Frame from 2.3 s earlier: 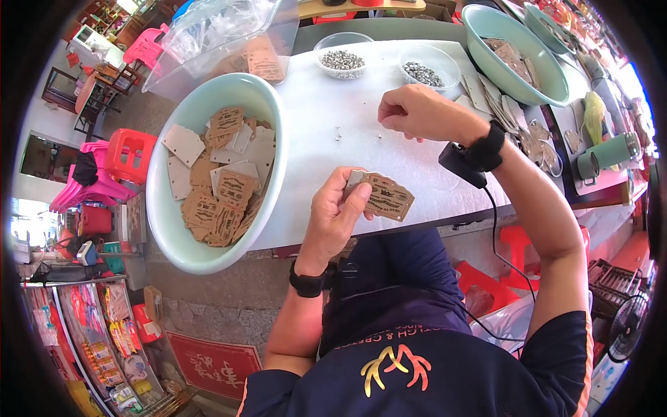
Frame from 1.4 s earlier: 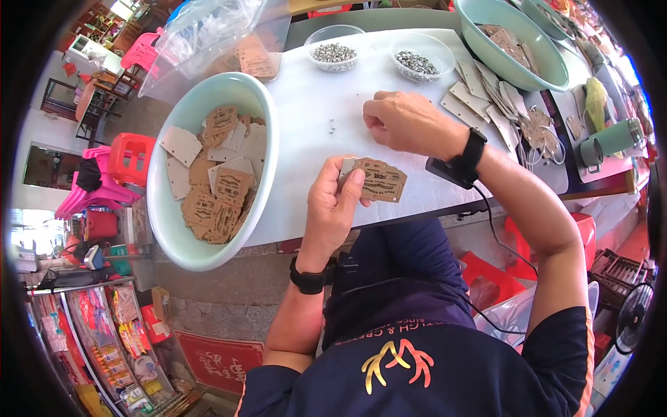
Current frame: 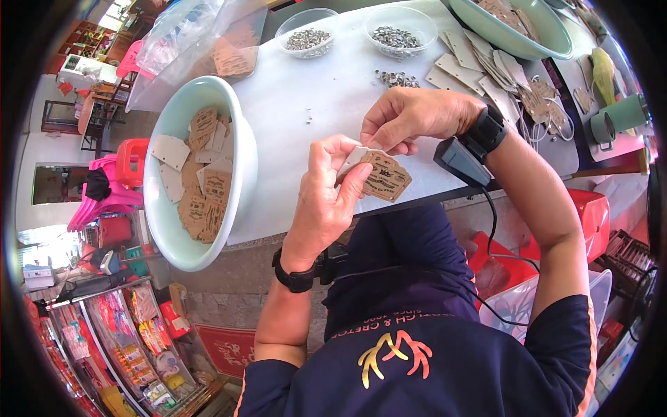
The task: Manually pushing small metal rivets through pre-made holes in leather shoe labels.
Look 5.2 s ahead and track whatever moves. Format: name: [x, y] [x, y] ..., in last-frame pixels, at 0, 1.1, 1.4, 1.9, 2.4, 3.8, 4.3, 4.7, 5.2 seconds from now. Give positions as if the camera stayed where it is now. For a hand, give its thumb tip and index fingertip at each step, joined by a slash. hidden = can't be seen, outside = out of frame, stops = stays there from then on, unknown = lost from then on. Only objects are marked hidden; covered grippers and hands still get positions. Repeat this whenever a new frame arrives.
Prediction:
brown printed leather label with white backing: [378, 174] [374, 157] [377, 153] [372, 143] [373, 148] [368, 139] [369, 141] [335, 126] [352, 121]
left hand: [365, 166]/[351, 147] [361, 148]/[348, 131] [363, 145]/[351, 134] [354, 134]/[352, 128] [342, 127]/[352, 127] [355, 125]/[350, 113] [350, 125]/[349, 116] [309, 117]/[308, 108] [328, 115]/[328, 103]
right hand: [372, 146]/[374, 154] [375, 142]/[368, 137] [378, 140]/[369, 136] [372, 127]/[360, 127] [373, 131]/[362, 126] [369, 120]/[359, 116] [370, 120]/[353, 104] [366, 123]/[359, 128] [364, 136]/[371, 131]

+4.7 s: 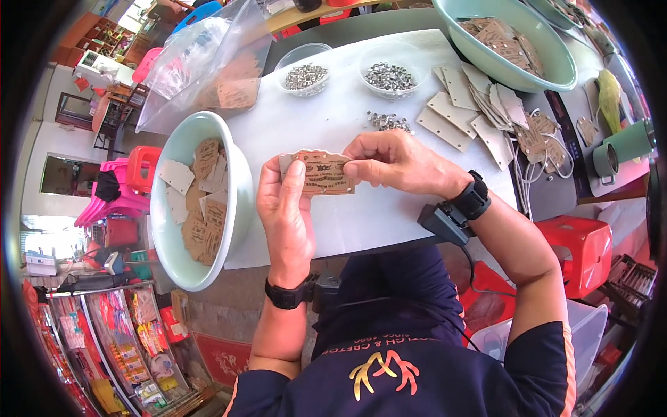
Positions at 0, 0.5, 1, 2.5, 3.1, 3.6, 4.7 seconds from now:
brown printed leather label with white backing: [321, 173] [337, 168] [349, 171] [343, 196] [343, 189] [342, 192] [360, 212]
left hand: [296, 165]/[297, 154] [312, 164]/[315, 151] [323, 168]/[329, 155] [323, 190]/[327, 178] [324, 190]/[326, 173] [328, 194]/[325, 179] [345, 211]/[346, 196]
right hand: [349, 171]/[347, 172] [348, 183]/[359, 174] [349, 192]/[344, 179] [354, 173]/[371, 186] [369, 182]/[380, 192] [581, 68]/[589, 50] [321, 68]/[328, 74]

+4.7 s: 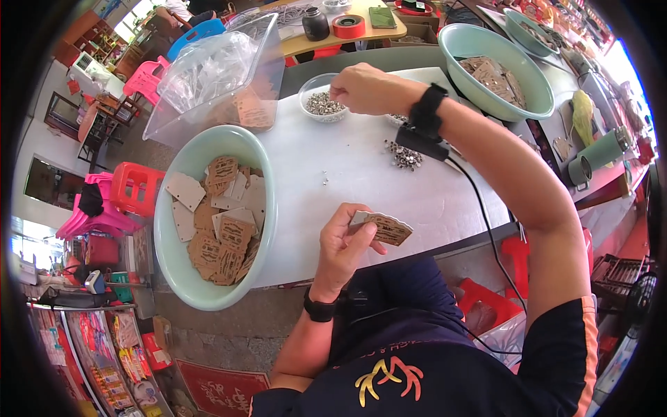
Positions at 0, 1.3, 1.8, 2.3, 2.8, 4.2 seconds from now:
brown printed leather label with white backing: [385, 227] [385, 226] [386, 226] [387, 225] [386, 224] [374, 216]
left hand: [371, 226]/[372, 213] [374, 225]/[376, 214] [375, 224]/[376, 212] [375, 224]/[377, 211] [375, 223]/[377, 210] [356, 209]/[358, 199]
right hand: [345, 97]/[349, 103] [330, 98]/[328, 93] [337, 167]/[337, 164] [343, 167]/[334, 165] [352, 141]/[349, 139] [396, 215]/[397, 215]

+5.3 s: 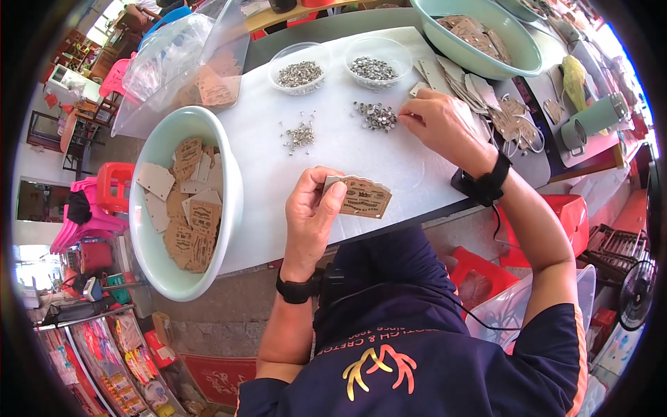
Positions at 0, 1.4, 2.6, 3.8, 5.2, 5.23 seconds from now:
brown printed leather label with white backing: [361, 197] [354, 187] [358, 187] [348, 187] [339, 178] [339, 179]
small silver rivet cap: hidden hidden hidden [328, 171] [322, 157] [320, 160]
left hand: [340, 185]/[340, 179] [336, 180]/[334, 172] [346, 184]/[340, 174] [322, 178]/[317, 172] [353, 192]/[355, 166] [352, 192]/[354, 166]
right hand: [408, 118]/[409, 115] [384, 175]/[386, 168] [362, 178]/[361, 165] [537, 130]/[529, 114] [371, 165]/[360, 162] [369, 166]/[359, 162]

